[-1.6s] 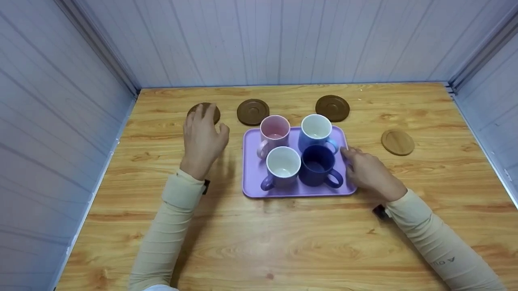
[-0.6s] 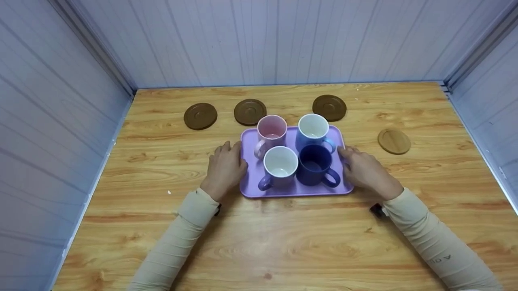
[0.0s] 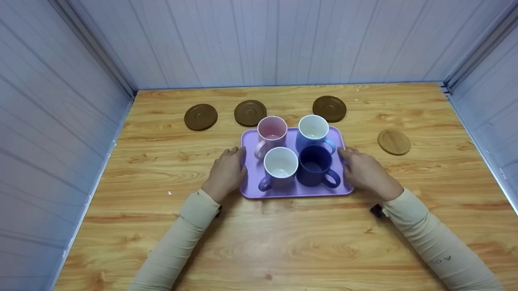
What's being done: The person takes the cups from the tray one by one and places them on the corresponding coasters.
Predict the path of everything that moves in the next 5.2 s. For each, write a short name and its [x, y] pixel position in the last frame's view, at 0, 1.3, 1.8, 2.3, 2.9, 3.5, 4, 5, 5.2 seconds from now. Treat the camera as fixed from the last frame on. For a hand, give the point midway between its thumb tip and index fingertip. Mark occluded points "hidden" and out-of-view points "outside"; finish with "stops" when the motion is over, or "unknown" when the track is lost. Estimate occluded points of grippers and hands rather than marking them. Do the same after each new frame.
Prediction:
light wooden coaster: [394, 142] [394, 142] [394, 141] [394, 140] [392, 141] [391, 141] [390, 136] [382, 118] [380, 114]
right hand: [338, 154] [349, 144] [373, 131] [376, 133] [378, 135] [377, 136] [374, 130] [366, 112] [365, 109]

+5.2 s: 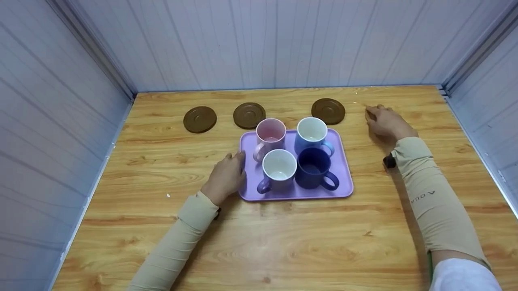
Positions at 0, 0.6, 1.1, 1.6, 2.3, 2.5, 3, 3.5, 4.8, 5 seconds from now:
right hand: [364, 111] [362, 107] [362, 107] [371, 89] [359, 112] [353, 124] [339, 149] [336, 156] stops

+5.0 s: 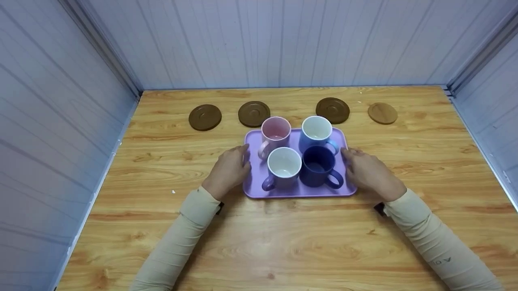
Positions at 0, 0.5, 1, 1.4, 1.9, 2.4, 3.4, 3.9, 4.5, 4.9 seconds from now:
pink mug: [276, 134] [276, 134] [276, 134] [275, 134] [275, 135] [266, 126] [217, 96] [202, 88] [197, 97] [199, 100]
left hand: [246, 152] [261, 146] [264, 148] [264, 149] [262, 149] [251, 140] [206, 111] [194, 102] [189, 109] [190, 111]

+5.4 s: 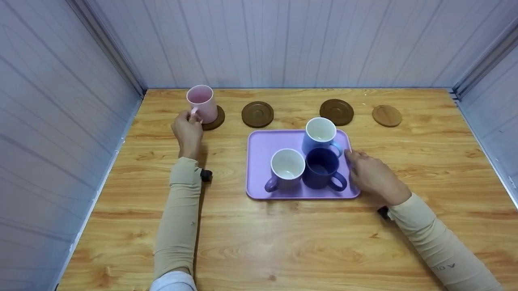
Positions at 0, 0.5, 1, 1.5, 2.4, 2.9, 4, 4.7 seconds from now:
left hand: [194, 114] [194, 114] [194, 115] [183, 107] [224, 112] [246, 135] [271, 180] [273, 186]

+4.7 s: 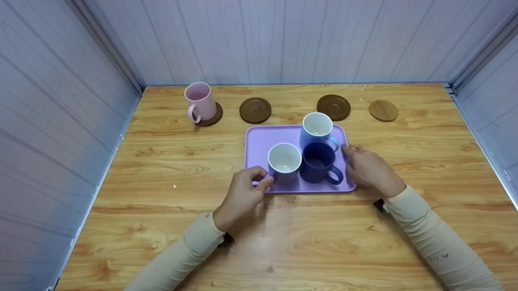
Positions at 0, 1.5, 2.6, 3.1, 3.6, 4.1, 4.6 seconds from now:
purple mug with white interior: [284, 164] [282, 159] [262, 123] [254, 105] [252, 93] [252, 90] [252, 94]
left hand: [270, 180] [265, 171] [249, 136] [244, 118] [246, 102] stops

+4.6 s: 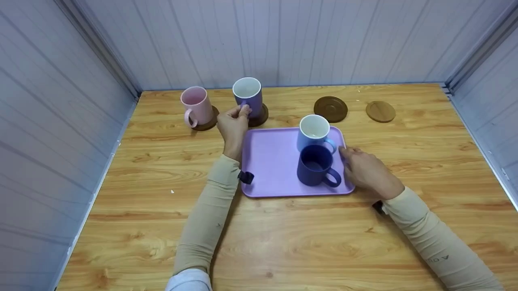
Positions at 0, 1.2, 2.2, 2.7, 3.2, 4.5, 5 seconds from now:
left hand: [246, 104] [248, 108] [244, 108] [239, 100] [254, 101] [264, 131] [255, 142]

